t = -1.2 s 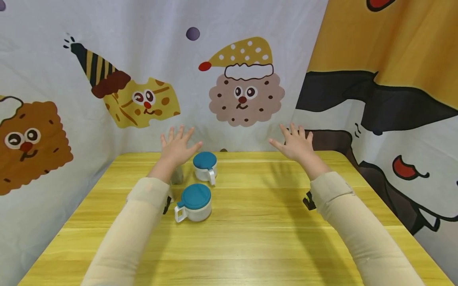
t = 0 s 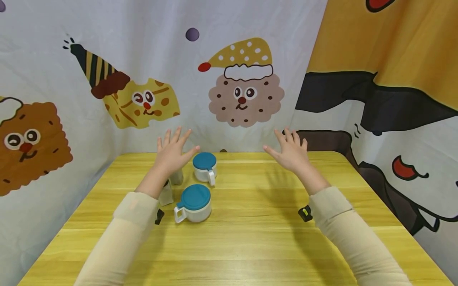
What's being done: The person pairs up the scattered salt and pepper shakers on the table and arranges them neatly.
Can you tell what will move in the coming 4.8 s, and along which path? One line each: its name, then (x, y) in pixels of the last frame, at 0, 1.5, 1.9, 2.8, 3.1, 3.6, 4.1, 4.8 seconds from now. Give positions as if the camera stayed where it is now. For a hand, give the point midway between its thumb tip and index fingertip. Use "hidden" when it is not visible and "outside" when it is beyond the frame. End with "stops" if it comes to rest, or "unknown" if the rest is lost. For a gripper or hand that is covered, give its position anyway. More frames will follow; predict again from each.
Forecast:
left hand: (196, 138) (186, 145) (179, 146) (165, 153) (161, 155) (157, 158) (157, 162) (161, 167)
right hand: (271, 137) (264, 143) unknown

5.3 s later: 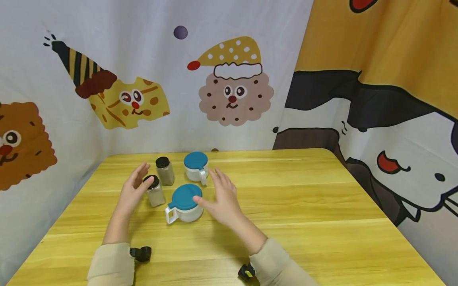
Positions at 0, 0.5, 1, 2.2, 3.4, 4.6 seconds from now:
left hand: (149, 170) (151, 174) (151, 176) (153, 179) stops
right hand: (202, 183) (195, 186) (188, 191) (184, 193) (186, 195) (187, 197)

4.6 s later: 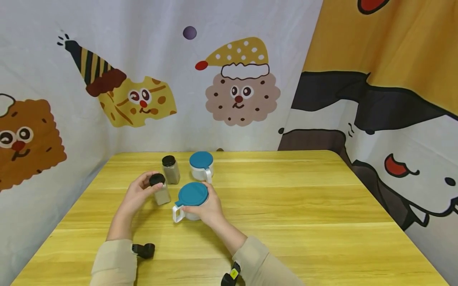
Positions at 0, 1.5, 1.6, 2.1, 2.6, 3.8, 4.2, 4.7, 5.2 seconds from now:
glass shaker with black cap: (160, 190) (162, 184) (163, 184) (165, 183) (170, 183) (186, 186) (191, 187) (195, 188) (199, 189)
white handled seasoning pot with blue lid: (194, 200) (198, 195) (199, 194) (201, 193) (208, 192) (224, 194) (229, 194) (234, 193) (241, 194)
left hand: (160, 178) (162, 174) (162, 174) (166, 173) (171, 173) (189, 176) (193, 178) (197, 179) (203, 180)
right hand: (192, 195) (197, 189) (198, 188) (201, 186) (207, 185) (224, 188) (227, 189) (234, 188) (240, 190)

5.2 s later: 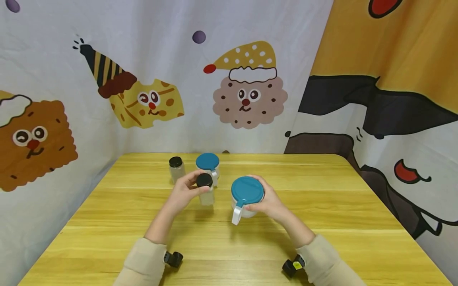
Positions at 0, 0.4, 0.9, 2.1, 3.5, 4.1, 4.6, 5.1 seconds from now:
glass shaker with black cap: (205, 190) (209, 191) (216, 192) (230, 194) (251, 196) (260, 197) (267, 199) (274, 200)
white handled seasoning pot with blue lid: (247, 196) (253, 196) (260, 197) (279, 196) (296, 199) (304, 200) (308, 199) (311, 200)
left hand: (210, 181) (214, 182) (221, 183) (236, 186) (259, 189) (268, 190) (275, 191) (282, 192)
right hand: (246, 192) (252, 191) (259, 192) (280, 191) (298, 194) (306, 195) (310, 195) (313, 195)

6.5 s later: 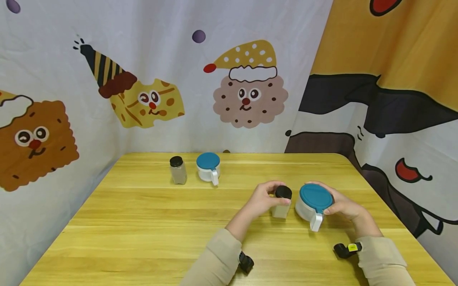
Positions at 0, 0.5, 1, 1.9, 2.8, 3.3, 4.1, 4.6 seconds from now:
left hand: (291, 194) (293, 194) (294, 194) (294, 195) (294, 195) (294, 193) (289, 187) (285, 183)
right hand: (316, 197) (316, 197) (316, 198) (317, 198) (317, 198) (318, 192) (319, 184) (321, 180)

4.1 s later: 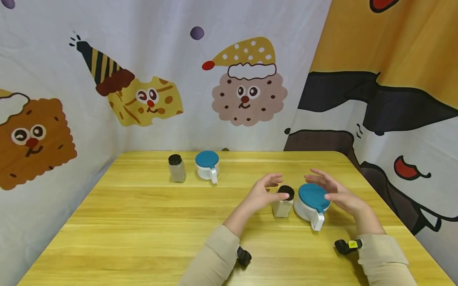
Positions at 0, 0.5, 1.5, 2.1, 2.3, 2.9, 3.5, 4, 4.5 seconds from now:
left hand: (288, 185) (284, 181) (273, 176) (261, 167) (255, 163) (239, 154) (226, 150) (221, 151) (214, 153)
right hand: (318, 182) (319, 178) (319, 172) (318, 170) (317, 171) (314, 169) (309, 168) (300, 167) (292, 164)

